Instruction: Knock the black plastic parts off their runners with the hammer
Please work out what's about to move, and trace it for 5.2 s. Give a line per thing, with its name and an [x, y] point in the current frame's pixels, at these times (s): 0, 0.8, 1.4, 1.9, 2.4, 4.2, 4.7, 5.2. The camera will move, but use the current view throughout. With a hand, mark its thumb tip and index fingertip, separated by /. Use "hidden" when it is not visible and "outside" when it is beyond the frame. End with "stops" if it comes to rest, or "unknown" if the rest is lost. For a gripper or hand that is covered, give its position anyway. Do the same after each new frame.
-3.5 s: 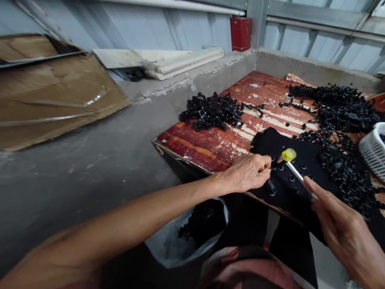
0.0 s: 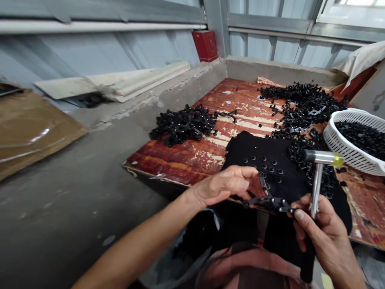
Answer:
small hammer with yellow and black tips: [316, 189] hidden hidden [301, 180] [322, 198] [305, 197] [300, 194] hidden
black plastic runner: [272, 202] [263, 213] [263, 208] [258, 198] [257, 185] [259, 187] stops
left hand: [260, 187]/[266, 185] [263, 226]/[267, 217] [268, 206]/[273, 204] [271, 190]/[257, 178] [260, 181]/[251, 174] [260, 186]/[252, 178] stops

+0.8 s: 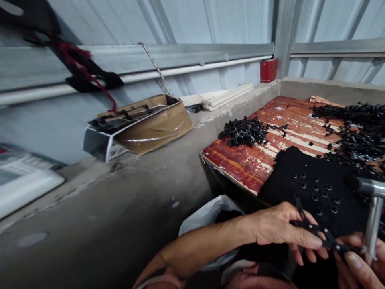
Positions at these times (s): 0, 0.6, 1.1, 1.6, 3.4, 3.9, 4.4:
small hammer with yellow and black tips: hidden hidden [373, 218] outside [373, 244] [369, 236] hidden
black plastic runner: [322, 236] [319, 232] [310, 219] [306, 204] [310, 208] stops
left hand: [329, 249]/[322, 245] [332, 231]/[330, 233] [332, 215]/[307, 197] [311, 202]/[301, 190] [310, 207]/[303, 196] stops

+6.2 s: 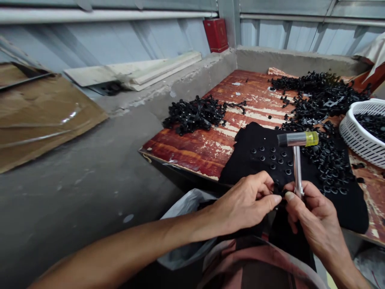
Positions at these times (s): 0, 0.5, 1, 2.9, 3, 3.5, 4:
small hammer with yellow and black tips: [298, 171] [338, 186] [337, 189] [322, 180] [313, 183] [314, 184] [316, 186]
black plastic runner: [279, 193] [277, 191] [278, 189] [277, 189] [277, 190] [277, 190] [288, 207]
left hand: [280, 199]/[275, 196] [285, 173]/[282, 173] [286, 170]/[282, 171] [285, 173]/[283, 173] [284, 173]/[283, 173] [286, 174]/[284, 174] [285, 191]/[276, 171]
right hand: [287, 192]/[285, 191] [324, 203]/[321, 196] [324, 206]/[319, 199] [331, 224]/[329, 191] [328, 226]/[322, 193] [324, 220]/[318, 190] [303, 207]/[300, 204]

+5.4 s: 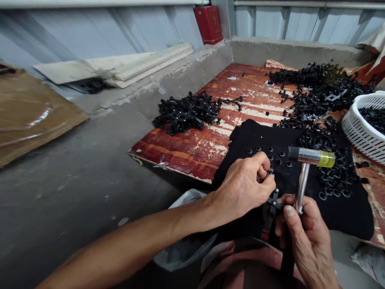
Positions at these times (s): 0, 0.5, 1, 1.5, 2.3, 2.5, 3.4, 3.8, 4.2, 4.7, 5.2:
small hammer with yellow and black tips: [301, 187] [317, 192] [316, 191] [310, 189] [315, 174] [316, 176] [312, 176] [293, 187] [293, 178] [291, 177] [294, 179]
black plastic runner: [274, 201] [264, 193] [263, 193] [262, 195] [262, 196] [262, 196] [272, 192] [268, 190] [263, 187] [263, 175] [255, 178]
left hand: [270, 177]/[268, 177] [263, 173]/[265, 174] [262, 172]/[264, 174] [261, 173]/[263, 175] [261, 173]/[265, 174] [261, 173]/[264, 174] [271, 191]/[272, 194] [273, 213]/[266, 225] [267, 190]/[268, 164] [264, 172]/[257, 167] [252, 166]/[251, 170]
right hand: [285, 206]/[282, 203] [302, 210]/[295, 207] [302, 209]/[296, 208] [302, 213]/[299, 197] [317, 218]/[309, 185] [324, 219]/[323, 189] [306, 209]/[302, 187] [282, 213]/[284, 214] [279, 196]/[280, 196] [278, 199]/[276, 192] [282, 200]/[279, 194]

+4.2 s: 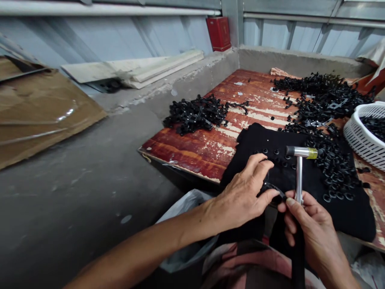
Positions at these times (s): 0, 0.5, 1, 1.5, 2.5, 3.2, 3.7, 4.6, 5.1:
small hammer with yellow and black tips: [300, 179] [297, 178] [300, 180] [299, 180] [299, 180] [297, 162] [287, 167] [326, 175] [343, 182]
black plastic runner: [271, 187] [270, 176] [262, 179] [261, 178] [262, 178] [261, 178] [262, 177] [254, 168] hidden
left hand: [274, 190]/[276, 166] [271, 173]/[264, 169] [259, 167]/[259, 171] [259, 167]/[258, 171] [259, 167]/[257, 170] [258, 167]/[259, 170] [258, 168]/[259, 173] [249, 154]/[248, 159] [294, 119]/[295, 115]
right hand: [287, 196]/[286, 197] [285, 198]/[282, 193] [289, 200]/[285, 195] [289, 199]/[286, 195] [288, 197]/[285, 195] [303, 195]/[298, 166] [302, 200]/[292, 172] [327, 197]/[315, 182] unknown

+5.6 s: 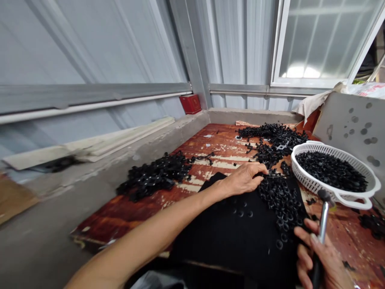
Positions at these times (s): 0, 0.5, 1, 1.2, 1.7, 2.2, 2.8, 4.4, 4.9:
small hammer with yellow and black tips: [298, 231] [314, 237] [285, 249] [274, 258] [270, 259] [247, 229] [253, 230] hidden hidden
black plastic runner: [265, 174] [264, 237] [254, 248] [244, 256] [197, 223] [223, 261] [198, 220] [206, 214] [205, 215]
left hand: [259, 178]/[265, 178] [253, 236]/[259, 241] [252, 244]/[252, 251] [242, 242]/[244, 253] [201, 217]/[201, 233] [213, 261]/[211, 278] [203, 212]/[195, 226] [206, 209]/[199, 223] [206, 209]/[198, 222]

